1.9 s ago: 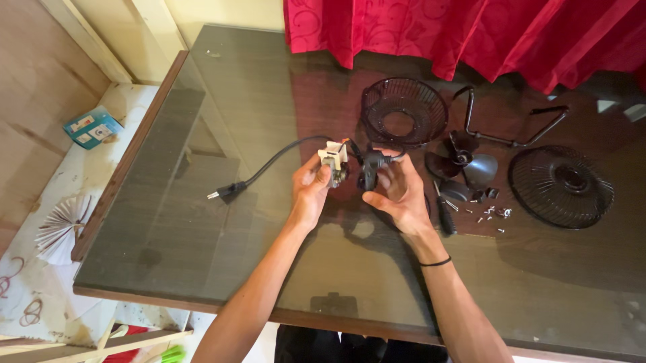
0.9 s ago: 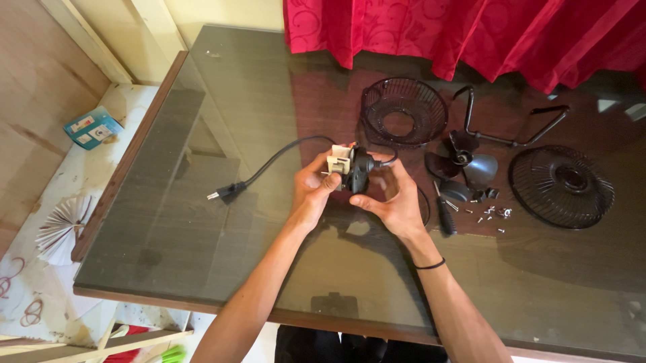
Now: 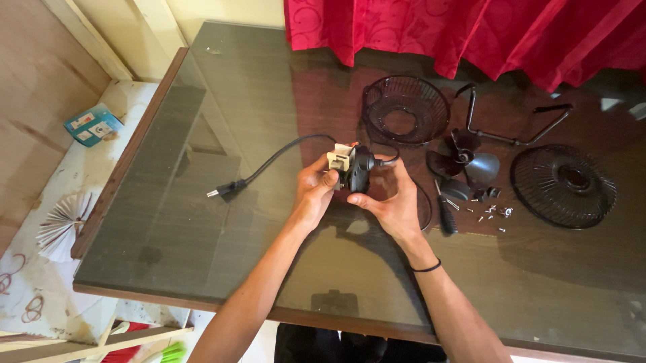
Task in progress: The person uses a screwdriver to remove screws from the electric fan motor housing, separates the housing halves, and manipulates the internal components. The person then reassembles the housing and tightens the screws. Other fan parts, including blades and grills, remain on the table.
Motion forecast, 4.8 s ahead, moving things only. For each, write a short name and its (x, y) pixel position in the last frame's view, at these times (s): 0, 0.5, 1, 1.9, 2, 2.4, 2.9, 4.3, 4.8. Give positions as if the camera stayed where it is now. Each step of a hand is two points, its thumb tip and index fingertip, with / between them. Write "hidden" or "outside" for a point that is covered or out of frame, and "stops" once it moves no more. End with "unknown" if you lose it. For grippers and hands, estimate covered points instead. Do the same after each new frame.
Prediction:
cream and metal fan motor: (340, 163) (339, 164) (332, 160) (326, 161) (325, 162) (331, 161) (333, 160) (337, 162) (334, 166)
left hand: (333, 174)/(349, 148) (333, 175)/(345, 146) (320, 167)/(340, 144) (302, 155)/(327, 149) (303, 158)/(328, 147) (313, 166)/(341, 144) (322, 167)/(339, 143) (333, 172)/(336, 142) (324, 185)/(337, 146)
right hand: (349, 198)/(368, 161) (349, 201)/(367, 158) (352, 202)/(364, 160) (346, 205)/(355, 160) (345, 204)/(354, 159) (340, 201)/(355, 162) (340, 199)/(360, 162) (343, 201)/(362, 160) (343, 210)/(361, 169)

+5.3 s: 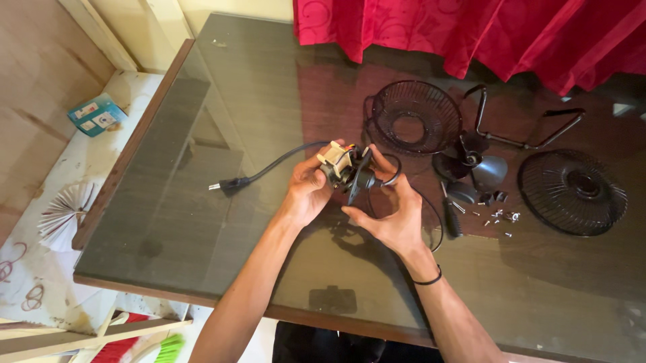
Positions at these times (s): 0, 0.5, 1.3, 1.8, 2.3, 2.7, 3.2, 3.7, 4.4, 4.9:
cream and metal fan motor: (336, 162) (333, 162) (333, 161) (338, 162) (342, 162) (341, 162) (342, 160) (345, 162) (342, 174) (354, 163)
left hand: (317, 175)/(342, 142) (311, 169)/(338, 141) (311, 167)/(337, 142) (325, 173)/(339, 143) (330, 175)/(342, 144) (329, 173)/(343, 142) (332, 172)/(342, 141) (336, 178)/(343, 144) (330, 190)/(345, 152) (345, 173)/(344, 148)
right hand: (346, 211)/(371, 171) (350, 210)/(367, 173) (348, 210)/(369, 156) (342, 205)/(367, 155) (345, 206)/(371, 156) (342, 203)/(372, 153) (345, 204)/(370, 156) (346, 206)/(371, 154) (343, 212)/(372, 166) (367, 191)/(369, 166)

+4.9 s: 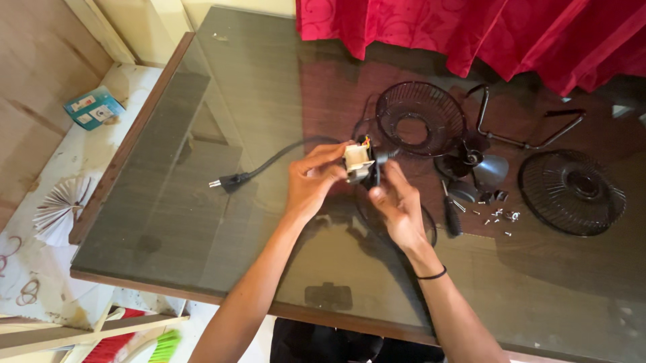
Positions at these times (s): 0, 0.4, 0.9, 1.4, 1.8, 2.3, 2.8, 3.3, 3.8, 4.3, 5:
cream and metal fan motor: (357, 161) (380, 168) (387, 170) (391, 171) (389, 173) (382, 169) (368, 169) (354, 162) stops
black round motor housing cover with power cord: (372, 166) (368, 171) (370, 175) (368, 176) (366, 177) (368, 171) (363, 172) (357, 175) (357, 173) stops
left hand: (348, 171)/(347, 147) (364, 178)/(343, 150) (370, 182)/(358, 172) (371, 190)/(363, 162) (368, 189)/(362, 161) (366, 167)/(363, 150) (359, 168)/(359, 148) (337, 153)/(352, 146) (341, 156)/(347, 146) (364, 175)/(354, 144) (361, 173)/(352, 143)
right hand: (371, 190)/(372, 165) (381, 179)/(374, 157) (399, 170)/(375, 145) (386, 176)/(382, 147) (384, 178)/(381, 148) (399, 177)/(388, 143) (380, 173)/(380, 150) (384, 177)/(374, 150) (378, 176)/(377, 156) (378, 177)/(375, 171) (381, 175)/(379, 175)

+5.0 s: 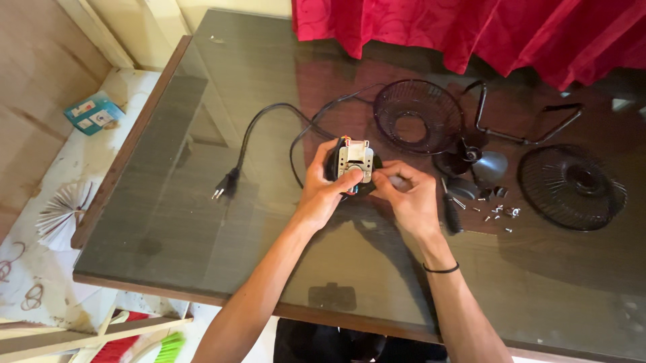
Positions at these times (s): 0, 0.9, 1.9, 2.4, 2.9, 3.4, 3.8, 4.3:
cream and metal fan motor: (355, 162) (373, 168) (372, 170) (374, 169) (370, 168) (367, 171) (359, 171) (362, 173)
left hand: (358, 172)/(348, 142) (355, 171)/(358, 147) (354, 177)/(355, 151) (369, 188)/(361, 149) (365, 190)/(357, 147) (355, 172)/(353, 150) (348, 163)/(350, 152) (350, 163)/(352, 154)
right hand: (378, 174)/(376, 174) (388, 172)/(379, 155) (387, 172)/(381, 155) (387, 173)/(385, 152) (387, 170)/(383, 151) (382, 173)/(381, 154) (376, 174)/(376, 155) (377, 169)/(374, 157)

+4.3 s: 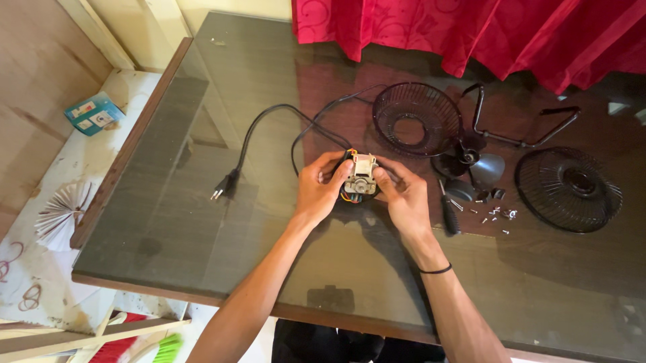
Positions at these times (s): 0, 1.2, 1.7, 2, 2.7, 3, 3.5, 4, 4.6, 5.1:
cream and metal fan motor: (361, 174) (363, 177) (363, 181) (362, 180) (357, 184) stops
black round motor housing cover with power cord: (358, 178) (361, 180) (360, 185) (360, 184) (358, 191) (357, 191) (357, 192) (355, 191) (355, 185) (351, 183)
long silver screw: hidden hidden hidden hidden (462, 209) (462, 209) (460, 211) (406, 196) (371, 187) (368, 188)
left hand: (350, 165)/(351, 155) (373, 205)/(358, 159) (368, 213)/(353, 161) (367, 216)/(347, 151) (364, 214)/(356, 161) (366, 210)/(354, 161) (366, 211)/(354, 162) (364, 206)/(353, 163) (368, 198)/(353, 162) (369, 196)/(349, 164)
right hand: (376, 171)/(373, 159) (367, 197)/(378, 163) (363, 203)/(376, 168) (362, 204)/(376, 167) (476, 216)/(478, 210) (468, 218)/(472, 211) (465, 217)/(470, 214) (415, 206)/(418, 203) (379, 189)/(384, 190) (376, 192)/(381, 191)

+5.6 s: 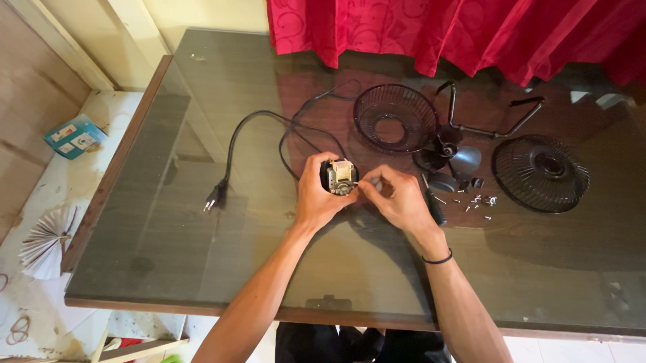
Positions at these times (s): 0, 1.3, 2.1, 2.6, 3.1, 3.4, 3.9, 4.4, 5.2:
black-handled screwdriver: (433, 205) (433, 205) (434, 203) (435, 202) (399, 205) (394, 201) (389, 203) (397, 207) hidden
long silver screw: (440, 200) (440, 200) (440, 200) (440, 200) (440, 200) (440, 200) (440, 200) (440, 200) (350, 196)
left hand: (355, 190)/(334, 159) (359, 194)/(337, 159) (359, 190)/(334, 158) (362, 196)/(340, 164) (361, 196)/(351, 165) stops
right hand: (363, 185)/(368, 181) (356, 186)/(363, 180) (390, 191)/(401, 187) (431, 212)/(441, 199) (410, 215)/(404, 196) (396, 207)/(401, 194) (387, 211)/(394, 193) (444, 208)/(451, 202) (356, 202)/(363, 196)

